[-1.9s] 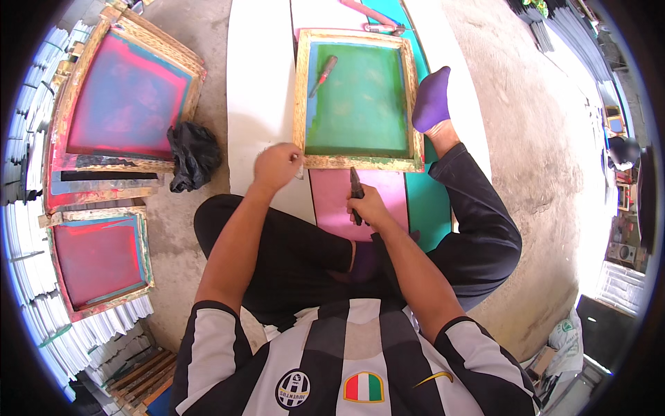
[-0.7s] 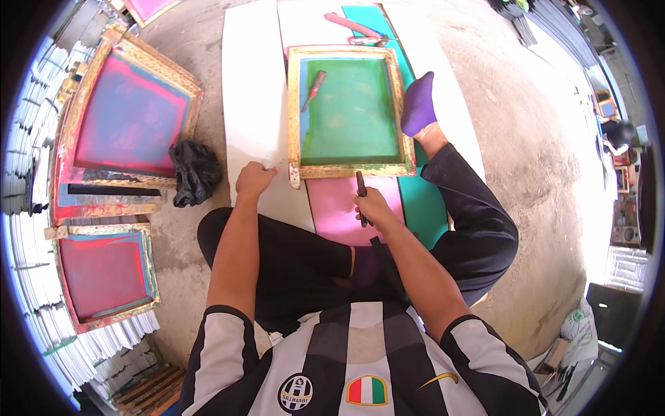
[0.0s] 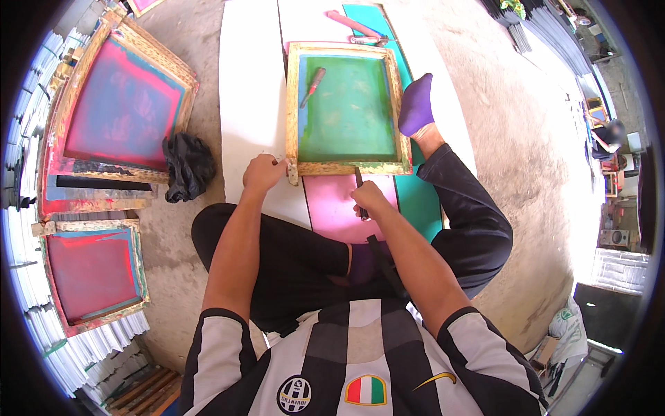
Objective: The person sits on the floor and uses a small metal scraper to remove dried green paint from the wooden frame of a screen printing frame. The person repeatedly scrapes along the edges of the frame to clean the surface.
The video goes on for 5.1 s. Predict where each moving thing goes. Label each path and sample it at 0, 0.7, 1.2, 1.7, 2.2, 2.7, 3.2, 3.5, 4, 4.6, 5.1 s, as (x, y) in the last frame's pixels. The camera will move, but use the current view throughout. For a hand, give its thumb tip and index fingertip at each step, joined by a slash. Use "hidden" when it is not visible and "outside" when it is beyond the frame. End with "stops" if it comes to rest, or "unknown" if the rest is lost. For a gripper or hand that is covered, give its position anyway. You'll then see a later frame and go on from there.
dark metal pliers: (359, 184) (357, 188) (341, 197) (323, 197) (358, 186) (356, 183) (360, 180) (358, 181) (356, 188) (322, 192) (360, 189)
left hand: (288, 161)/(273, 170) (295, 175)/(278, 177) (308, 178)/(303, 172) (301, 174)/(298, 174) (266, 169)/(254, 170) (278, 165)/(267, 170) (283, 166)/(274, 171) (284, 167)/(276, 172) (291, 166)/(282, 166) (305, 176)/(305, 174) (262, 168)/(257, 167)
right hand: (355, 196)/(356, 200) (355, 199)/(354, 200) (335, 212)/(336, 208) (314, 203)/(314, 205) (348, 193)/(350, 197) (351, 193)/(352, 198) (356, 192)/(357, 196) (356, 194)/(359, 197) (349, 197)/(349, 200) (319, 207)/(317, 201) (352, 196)/(355, 200)

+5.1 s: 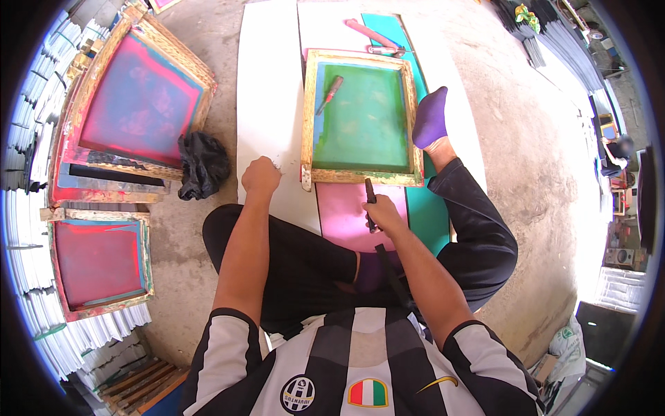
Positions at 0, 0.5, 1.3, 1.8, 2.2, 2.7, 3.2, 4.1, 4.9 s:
dark metal pliers: (371, 198) (370, 188) (369, 194) (336, 200) (329, 201) (368, 198) (372, 191) (383, 191) (372, 195)
left hand: (276, 172)/(270, 171) (296, 167)/(284, 175) (304, 176)/(291, 180) (325, 186)/(325, 180) (309, 182)/(308, 183) (284, 170)/(272, 172) (306, 175)/(294, 170) stops
right hand: (363, 205)/(366, 209) (370, 201)/(369, 205) (361, 206)/(362, 207) (334, 213)/(335, 211) (322, 213)/(321, 209) (358, 204)/(361, 206) (371, 203)/(372, 209) (379, 196)/(384, 197) (367, 205)/(373, 202)

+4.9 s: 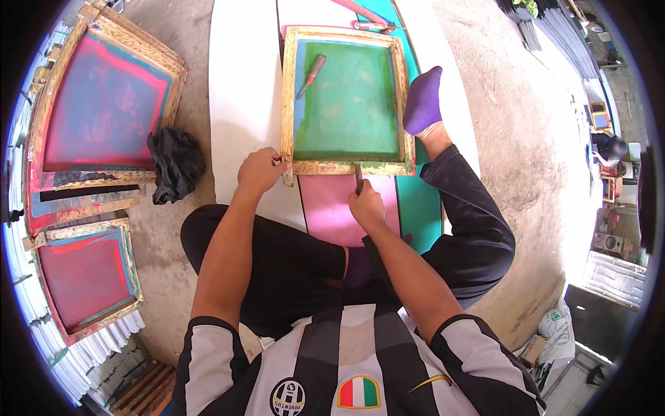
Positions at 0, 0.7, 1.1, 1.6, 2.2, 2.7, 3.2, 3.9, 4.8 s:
dark metal pliers: (359, 182) (362, 180) (361, 178) (358, 180) (357, 181) (361, 177) (364, 176) (357, 178) (291, 185)
left hand: (288, 166)/(275, 161) (288, 165)/(277, 160) (290, 166)/(277, 161) (287, 167)/(276, 160) (286, 166)/(275, 161) (288, 166)/(278, 161) (287, 166)/(276, 161) (285, 169)/(274, 163) (270, 155)/(269, 162)
right hand: (354, 194)/(360, 190) (351, 188)/(355, 192) (354, 192)/(356, 196) (350, 193)/(353, 190) (350, 189)/(351, 193) (350, 180)/(352, 186) (361, 190)/(362, 193) (353, 192)/(356, 187) (283, 197)/(283, 188)

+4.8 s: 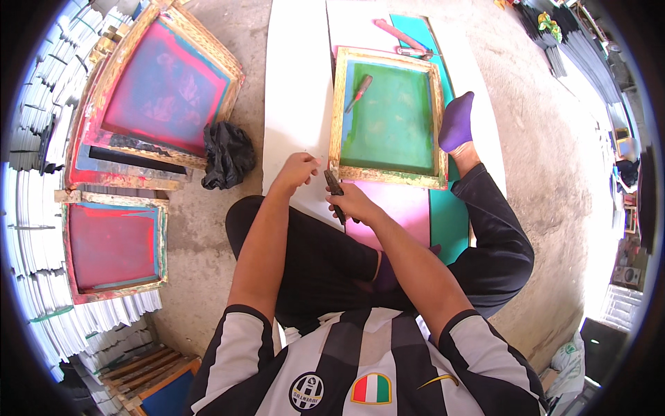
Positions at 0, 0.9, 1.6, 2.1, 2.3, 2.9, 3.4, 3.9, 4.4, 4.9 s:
dark metal pliers: (335, 189) (388, 196) (393, 192) (389, 196) (386, 200) (358, 198) (393, 195) (400, 192) stops
left hand: (319, 160)/(316, 167) (323, 163)/(310, 166) (334, 164)/(320, 169) (332, 166)/(316, 169) (335, 165)/(328, 161) (346, 178)/(344, 178) (306, 169)/(295, 166) (317, 170)/(303, 171) (322, 169)/(309, 171) (328, 167)/(314, 172)
right hand: (327, 199)/(327, 192) (386, 208)/(386, 211) (390, 206)/(392, 207) (384, 209)/(384, 207) (379, 212)/(380, 211) (353, 209)/(351, 205) (393, 205)/(395, 205) (402, 203)/(403, 204) (404, 196)/(410, 197) (403, 202)/(405, 204)

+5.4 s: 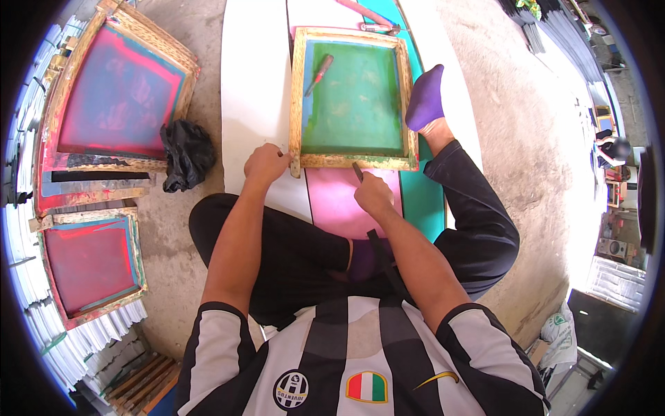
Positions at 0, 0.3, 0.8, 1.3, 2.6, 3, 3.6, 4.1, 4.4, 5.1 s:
dark metal pliers: (359, 175) (357, 176) (365, 176) (369, 175) (363, 185) (334, 189) (357, 179) (360, 171) (362, 168) (359, 173)
left hand: (293, 155)/(279, 163) (290, 153)/(276, 161) (292, 152)/(279, 162) (294, 152)/(280, 160) (294, 151)/(284, 154) (318, 176)/(319, 171) (269, 161)/(259, 159) (281, 158)/(265, 160) (288, 155)/(272, 160) (294, 151)/(278, 163)
right hand: (364, 188)/(365, 182) (358, 190)/(363, 183) (358, 186)/(368, 189) (366, 186)/(374, 188) (361, 192)/(365, 192) (335, 198)/(339, 196) (350, 187)/(352, 185) (357, 182)/(357, 188) stops

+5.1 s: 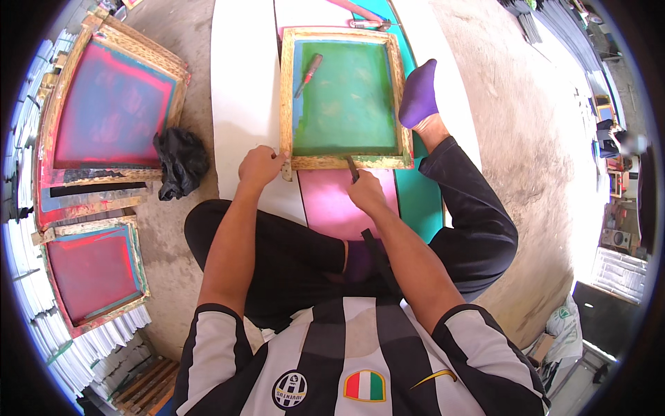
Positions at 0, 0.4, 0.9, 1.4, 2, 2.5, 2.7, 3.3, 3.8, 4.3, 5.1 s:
dark metal pliers: (354, 173) (353, 171) (355, 178) (319, 183) (350, 182) (348, 176) (347, 173) (346, 180) (332, 189) (321, 186) (346, 175)
left hand: (287, 153)/(271, 166) (284, 156)/(269, 167) (286, 151)/(276, 158) (304, 166)/(304, 162) (266, 162)/(255, 162) (276, 158)/(264, 164) (284, 156)/(271, 164) (289, 154)/(275, 166) (305, 169)/(301, 164) (292, 162)/(289, 162) (269, 159)/(255, 160)
right hand: (355, 183)/(354, 182) (353, 183)/(353, 182) (347, 191)/(348, 187) (314, 202)/(313, 194) (345, 193)/(349, 191) (346, 191)/(348, 190) (346, 190)/(348, 190) (345, 193)/(344, 194) (326, 202)/(326, 200) (314, 195)/(313, 190) (343, 188)/(343, 193)

